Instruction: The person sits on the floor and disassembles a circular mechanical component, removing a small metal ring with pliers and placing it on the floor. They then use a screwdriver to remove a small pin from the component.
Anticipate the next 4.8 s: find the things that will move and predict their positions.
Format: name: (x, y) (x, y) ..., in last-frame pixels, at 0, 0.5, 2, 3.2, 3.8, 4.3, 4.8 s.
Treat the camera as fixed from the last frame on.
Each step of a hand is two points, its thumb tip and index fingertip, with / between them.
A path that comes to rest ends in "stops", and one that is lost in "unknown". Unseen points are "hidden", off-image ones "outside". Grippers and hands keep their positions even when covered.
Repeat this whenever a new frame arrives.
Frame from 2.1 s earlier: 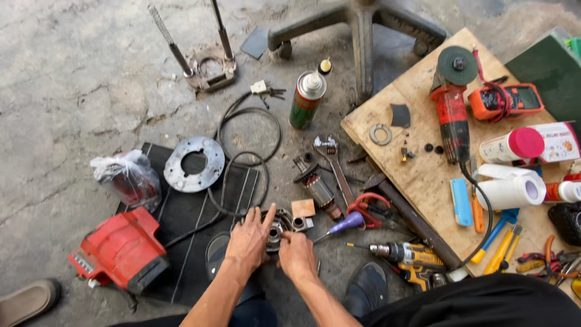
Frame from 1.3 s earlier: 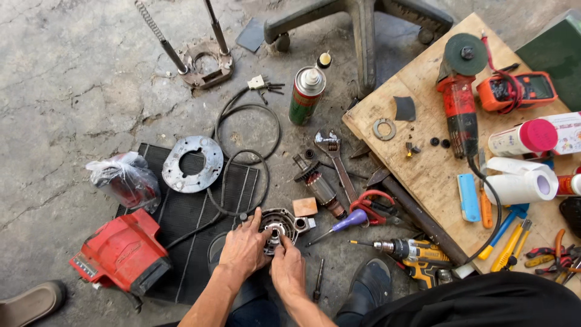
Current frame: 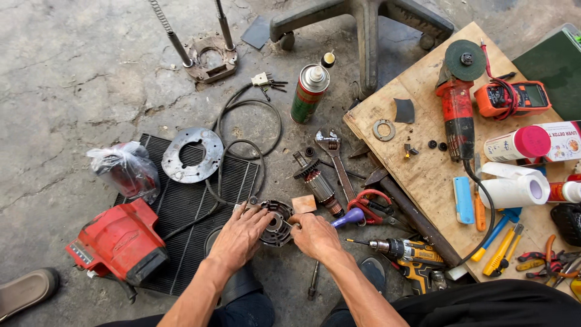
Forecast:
left hand: (257, 244)/(274, 214) (270, 245)/(248, 195) (271, 247)/(249, 196) stops
right hand: (297, 229)/(289, 222) (288, 234)/(279, 228) (285, 234)/(277, 227) (289, 226)/(290, 236) (284, 227)/(279, 226) (274, 226)/(278, 226) (275, 226)/(280, 225)

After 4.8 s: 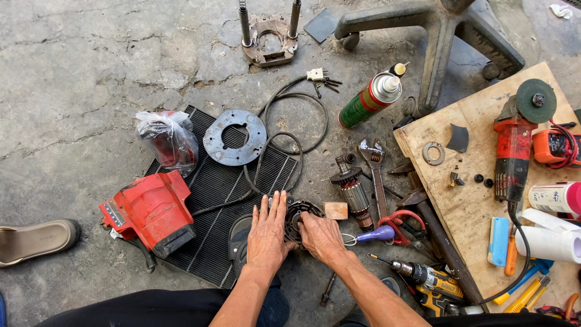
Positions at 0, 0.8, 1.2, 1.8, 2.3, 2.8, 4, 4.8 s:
left hand: (295, 248)/(283, 194) (292, 245)/(284, 195) (294, 247)/(284, 194) (295, 248)/(284, 194) (296, 249)/(284, 194) (296, 249)/(284, 194) (295, 244)/(281, 194) (296, 234)/(274, 227)
right hand: (300, 225)/(305, 225) (298, 236)/(301, 225) (306, 225)/(305, 224) (305, 229)/(305, 230) (301, 223)/(309, 230) (303, 224)/(306, 227) (332, 226)/(336, 238) (339, 232)/(334, 235)

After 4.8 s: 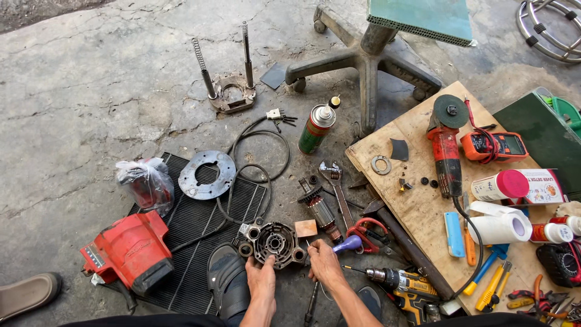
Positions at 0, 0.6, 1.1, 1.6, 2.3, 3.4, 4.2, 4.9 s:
round metal motor housing: (274, 243) (283, 244) (162, 203) (277, 240) (315, 247) (332, 254) (335, 255) (337, 267)
small dark metal ring: hidden hidden (260, 257) (293, 254) (368, 248) (442, 233) stops
small wire-loop ring pliers: (313, 251) (336, 296) hidden hidden hidden hidden hidden hidden
left hand: (272, 257)/(252, 256) (276, 255)/(264, 241) (170, 232)/(133, 220) (264, 265)/(250, 243) (301, 265)/(289, 246) (317, 276)/(307, 243) (320, 279)/(316, 243) (317, 271)/(319, 254)
right hand: (311, 249)/(307, 253) (315, 260)/(311, 263) (269, 263)/(271, 258) (282, 257)/(281, 243) (376, 244)/(369, 236) (342, 275)/(334, 263) (331, 267)/(331, 274) (368, 267)/(362, 249)

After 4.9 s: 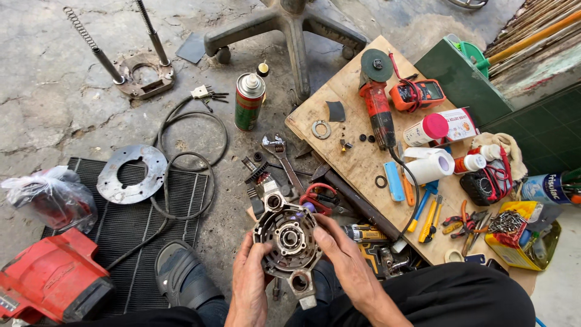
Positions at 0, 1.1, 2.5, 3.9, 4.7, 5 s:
left hand: (270, 246)/(271, 229) (277, 238)/(274, 231) (271, 246)/(274, 235) (284, 253)/(279, 237) (275, 249)/(276, 240) (273, 246)/(275, 242)
right hand: (317, 231)/(311, 214) (295, 243)/(297, 224) (303, 248)/(296, 224) (302, 245)/(296, 220) (300, 246)/(293, 221) (296, 245)/(292, 220)

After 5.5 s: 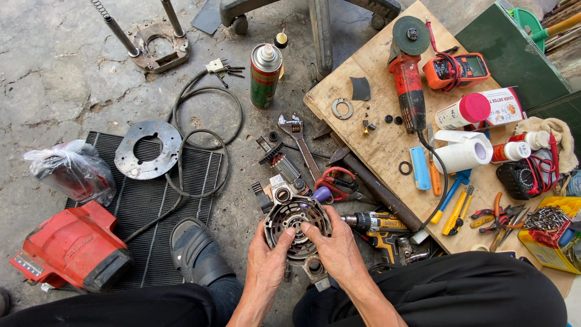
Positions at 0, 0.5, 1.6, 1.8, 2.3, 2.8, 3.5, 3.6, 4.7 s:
round metal motor housing: (298, 228) (291, 233) (275, 211) (273, 213) (253, 205) (248, 207) (302, 190) (282, 191) (253, 215)
left hand: (291, 230)/(286, 220) (286, 225)/(282, 215) (266, 213)/(269, 208) (265, 211)/(269, 206) (214, 242)/(208, 234) (229, 239)/(229, 233) (302, 225)/(296, 216) (289, 221)/(281, 210) (201, 232)/(199, 225)
right hand: (304, 223)/(306, 209) (301, 229)/(301, 212) (312, 221)/(279, 226) (299, 239)/(275, 245) (259, 233)/(276, 198) (257, 236)/(270, 202) (280, 233)/(274, 223) (275, 238)/(276, 216) (265, 242)/(280, 200)

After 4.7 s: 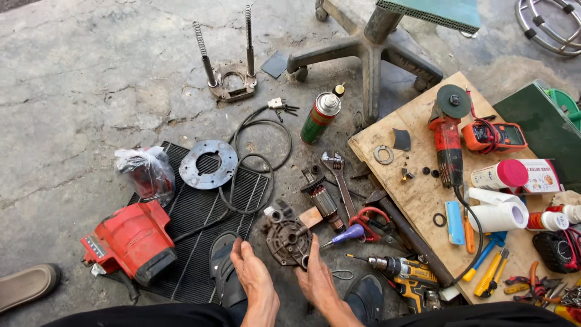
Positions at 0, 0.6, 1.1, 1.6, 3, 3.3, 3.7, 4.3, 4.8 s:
round metal motor housing: (289, 238) (288, 231) (291, 235) (287, 236) (295, 223) (300, 215) (292, 225) (313, 227) (310, 229)
left hand: (242, 245)/(238, 238) (280, 231)/(263, 233) (287, 235)/(279, 231) (256, 221)/(239, 221) (233, 233)/(231, 227) (239, 233)/(232, 225) (245, 235)/(231, 229) (275, 217)/(284, 216) (300, 229)/(300, 225)
right hand: (297, 267)/(315, 228) (303, 261)/(313, 237) (292, 251)/(318, 240) (284, 257)/(306, 247) (291, 245)/(310, 238) (296, 240)/(308, 243) (290, 247)/(321, 235) (339, 242)/(299, 263) (347, 238)/(314, 250)

